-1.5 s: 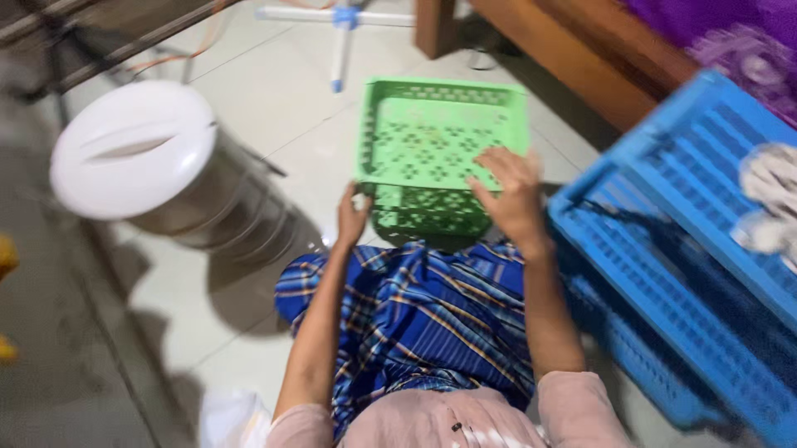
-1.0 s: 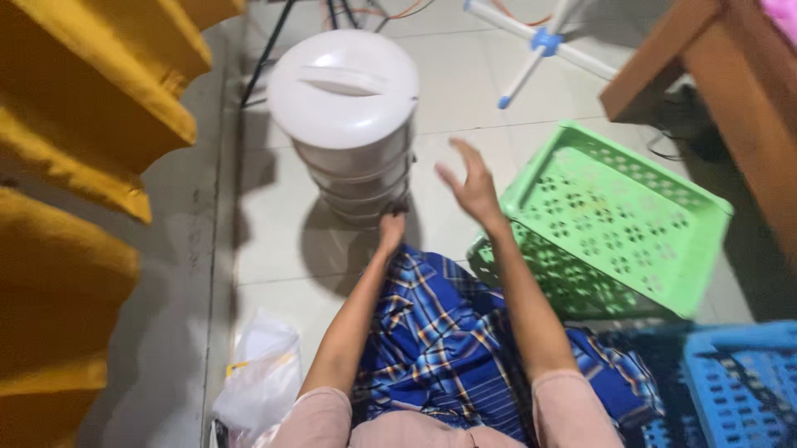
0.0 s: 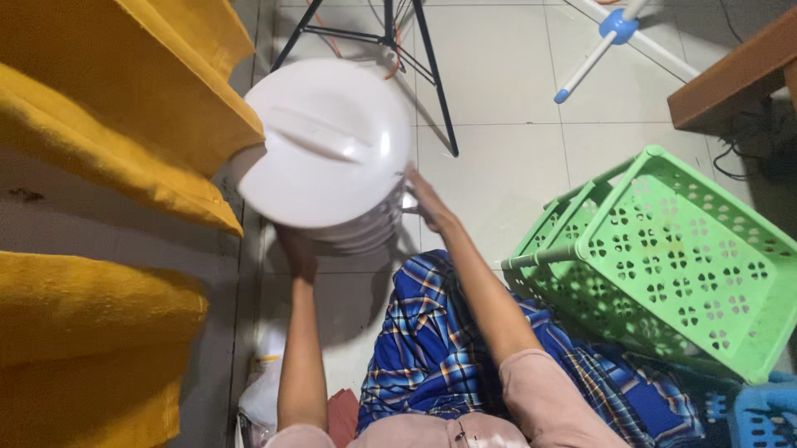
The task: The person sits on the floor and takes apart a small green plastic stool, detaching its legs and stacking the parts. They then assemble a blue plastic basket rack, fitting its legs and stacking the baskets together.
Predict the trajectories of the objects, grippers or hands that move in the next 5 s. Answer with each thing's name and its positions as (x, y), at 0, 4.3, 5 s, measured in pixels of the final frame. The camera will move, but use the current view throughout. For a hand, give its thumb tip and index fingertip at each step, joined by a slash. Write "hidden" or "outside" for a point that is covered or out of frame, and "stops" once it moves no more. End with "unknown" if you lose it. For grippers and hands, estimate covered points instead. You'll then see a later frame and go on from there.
white round drawer tower: (330, 162) (320, 186) (320, 186)
green plastic basket rack: (673, 274) (643, 212) (634, 206)
right hand: (411, 163)/(405, 160) (604, 248)/(607, 236) (597, 247)/(600, 236)

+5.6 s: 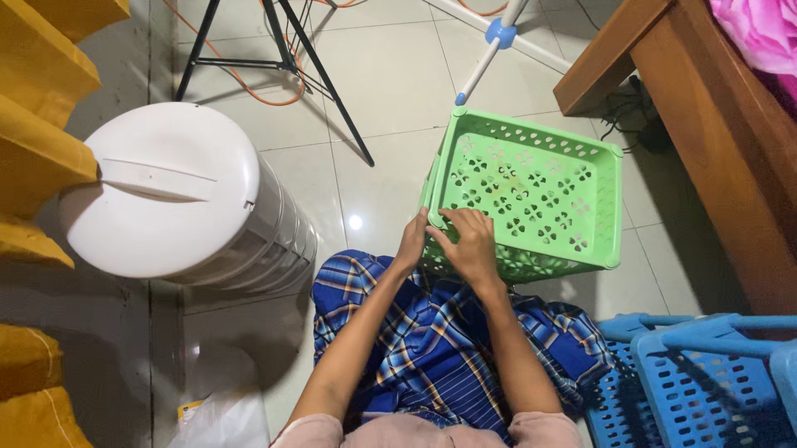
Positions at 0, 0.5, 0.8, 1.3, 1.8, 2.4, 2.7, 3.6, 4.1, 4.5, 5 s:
small green corner cap: (435, 218) (431, 219) (433, 221) (433, 217) (432, 216) (436, 213) (470, 191) (486, 193) hidden hidden hidden
left hand: (422, 210)/(439, 214) (424, 209)/(439, 229) (421, 211)/(442, 222) (418, 210)/(436, 228) (417, 208)/(427, 235) (416, 207)/(431, 228) (416, 207)/(432, 226) (445, 178)/(437, 158) (458, 138)/(442, 111) (455, 139)/(446, 116) (453, 144)/(447, 118)
right hand: (433, 229)/(443, 214) (430, 227)/(433, 213) (423, 229)/(433, 211) (420, 221)/(434, 212) (430, 230)/(430, 210) (435, 219)/(435, 206) (463, 199)/(462, 183) (483, 199)/(484, 185) (459, 120)/(466, 103) (448, 120)/(462, 115) (450, 122)/(459, 114)

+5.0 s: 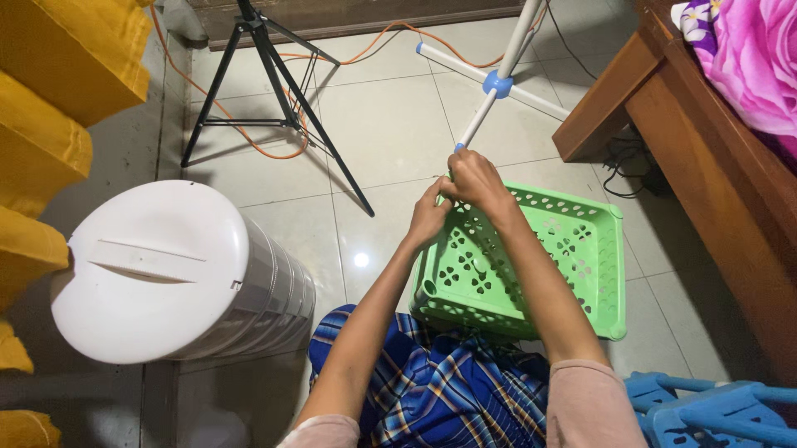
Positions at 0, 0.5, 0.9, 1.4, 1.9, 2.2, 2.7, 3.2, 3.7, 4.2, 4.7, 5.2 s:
green plastic basket rack: (523, 264) (523, 264) (523, 261) (523, 257) (522, 260) (521, 261) (519, 260) (508, 264) (511, 263) (500, 264) stops
small green corner cap: (449, 177) (449, 176) (450, 172) (453, 170) (452, 168) (461, 166) (485, 248) (488, 266) stops
left hand: (451, 200)/(445, 174) (452, 199)/(444, 175) (453, 199)/(446, 175) (453, 198)/(446, 173) (452, 198)/(445, 174) (453, 196)/(445, 173) (450, 199)/(438, 176) (444, 202)/(443, 172) (521, 214)/(535, 184) (590, 262)/(580, 201) stops
right hand: (447, 180)/(456, 172) (455, 182)/(450, 171) (459, 180)/(449, 170) (457, 182)/(450, 170) (451, 176)/(447, 166) (462, 174)/(459, 161) (485, 255)/(483, 240) (541, 240)/(543, 230) (595, 211)/(605, 195) (594, 215)/(601, 205) stops

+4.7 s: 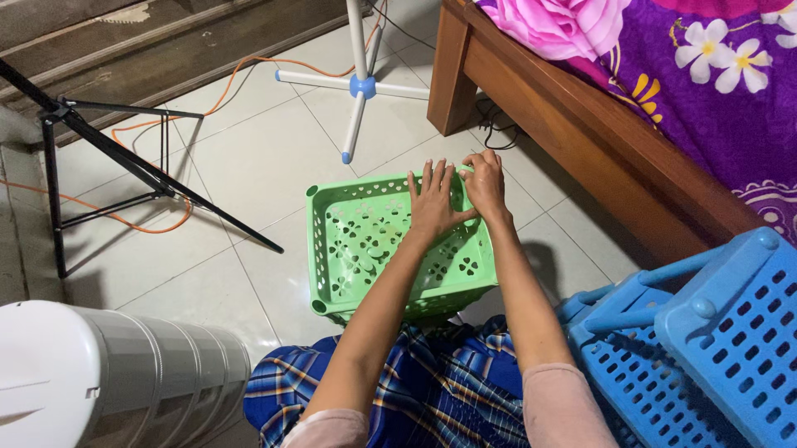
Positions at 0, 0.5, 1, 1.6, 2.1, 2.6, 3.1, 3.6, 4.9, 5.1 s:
small green corner cap: (464, 171) (463, 169) (453, 183) (388, 238) (384, 238) stops
small green corner cap: (498, 269) (498, 269) (498, 269) (498, 269) (498, 272) (499, 275) (496, 276) (495, 273) (411, 248) (389, 240)
left hand: (476, 216)/(449, 165) (476, 216)/(449, 165) (426, 188)/(410, 155) (365, 241)/(364, 218) (370, 235)/(371, 209) (483, 307)/(492, 241) (475, 299)/(489, 244) (472, 296)/(487, 243) (372, 270)/(369, 233) (365, 269)/(364, 234)
right hand: (461, 170)/(464, 161) (461, 169)/(463, 159) (447, 190)/(449, 175) (389, 242)/(385, 229) (437, 239)/(434, 228) (491, 290)/(493, 266) (493, 293)/(492, 273) (493, 292)/(493, 272) (412, 255)/(412, 241) (390, 252)/(387, 231)

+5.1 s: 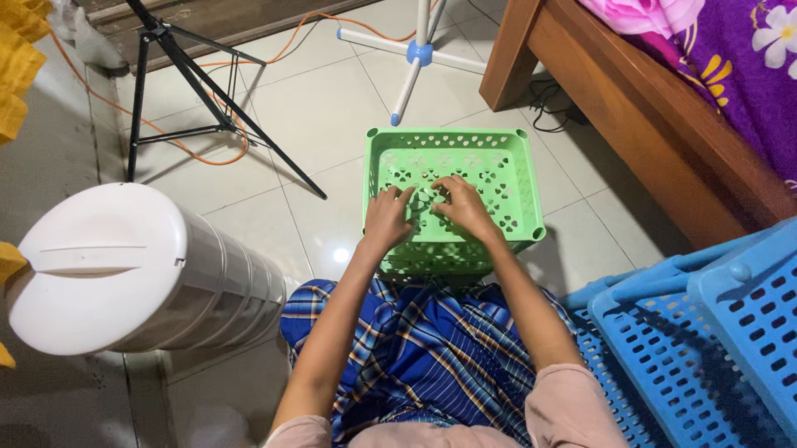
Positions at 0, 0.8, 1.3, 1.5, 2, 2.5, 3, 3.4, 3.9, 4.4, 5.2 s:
left hand: (408, 220)/(413, 187) (411, 215)/(422, 189) (356, 214)/(350, 202) (374, 240)/(367, 226) (375, 230)/(381, 227) (375, 230)/(379, 229) (375, 229)/(377, 233) (376, 229)/(379, 233) (354, 210)/(362, 206) (390, 158)/(377, 133) (382, 154)/(382, 135)
right hand: (434, 208)/(434, 187) (431, 214)/(424, 183) (424, 206)/(424, 197) (397, 240)/(402, 226) (412, 239)/(400, 228) (415, 238)/(401, 226) (414, 232)/(402, 224) (413, 232)/(402, 224) (400, 236)/(403, 216) (395, 137)/(391, 119) (390, 140)/(392, 133)

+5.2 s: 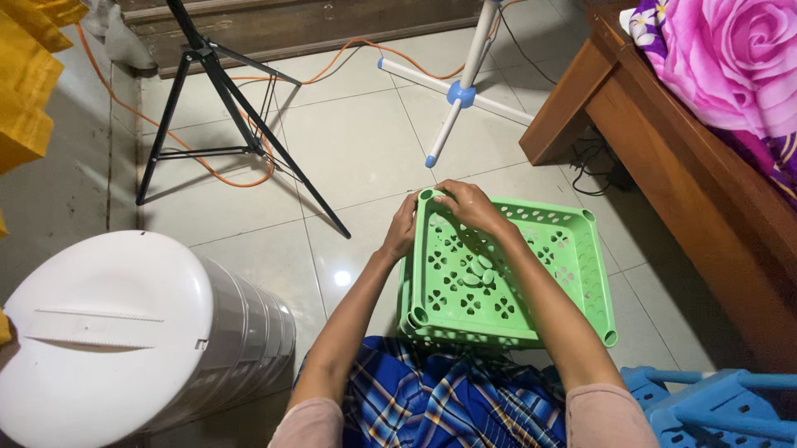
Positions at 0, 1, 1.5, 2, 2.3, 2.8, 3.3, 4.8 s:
green plastic basket rack: (508, 271) (514, 276) (508, 283) (490, 277) (478, 278) (461, 281) stops
left hand: (423, 210)/(426, 190) (424, 212)/(426, 193) (405, 227)/(414, 193) (538, 193)/(545, 178) (589, 223)/(570, 202) (568, 241)/(559, 227) (559, 240)/(555, 225) (599, 300)/(598, 280)
right hand: (435, 199)/(437, 189) (439, 208)/(440, 194) (488, 213)/(493, 190) (581, 238)/(576, 219) (563, 223)/(556, 215) (544, 276)/(538, 263) (538, 278)/(534, 264) (559, 303)/(552, 291)

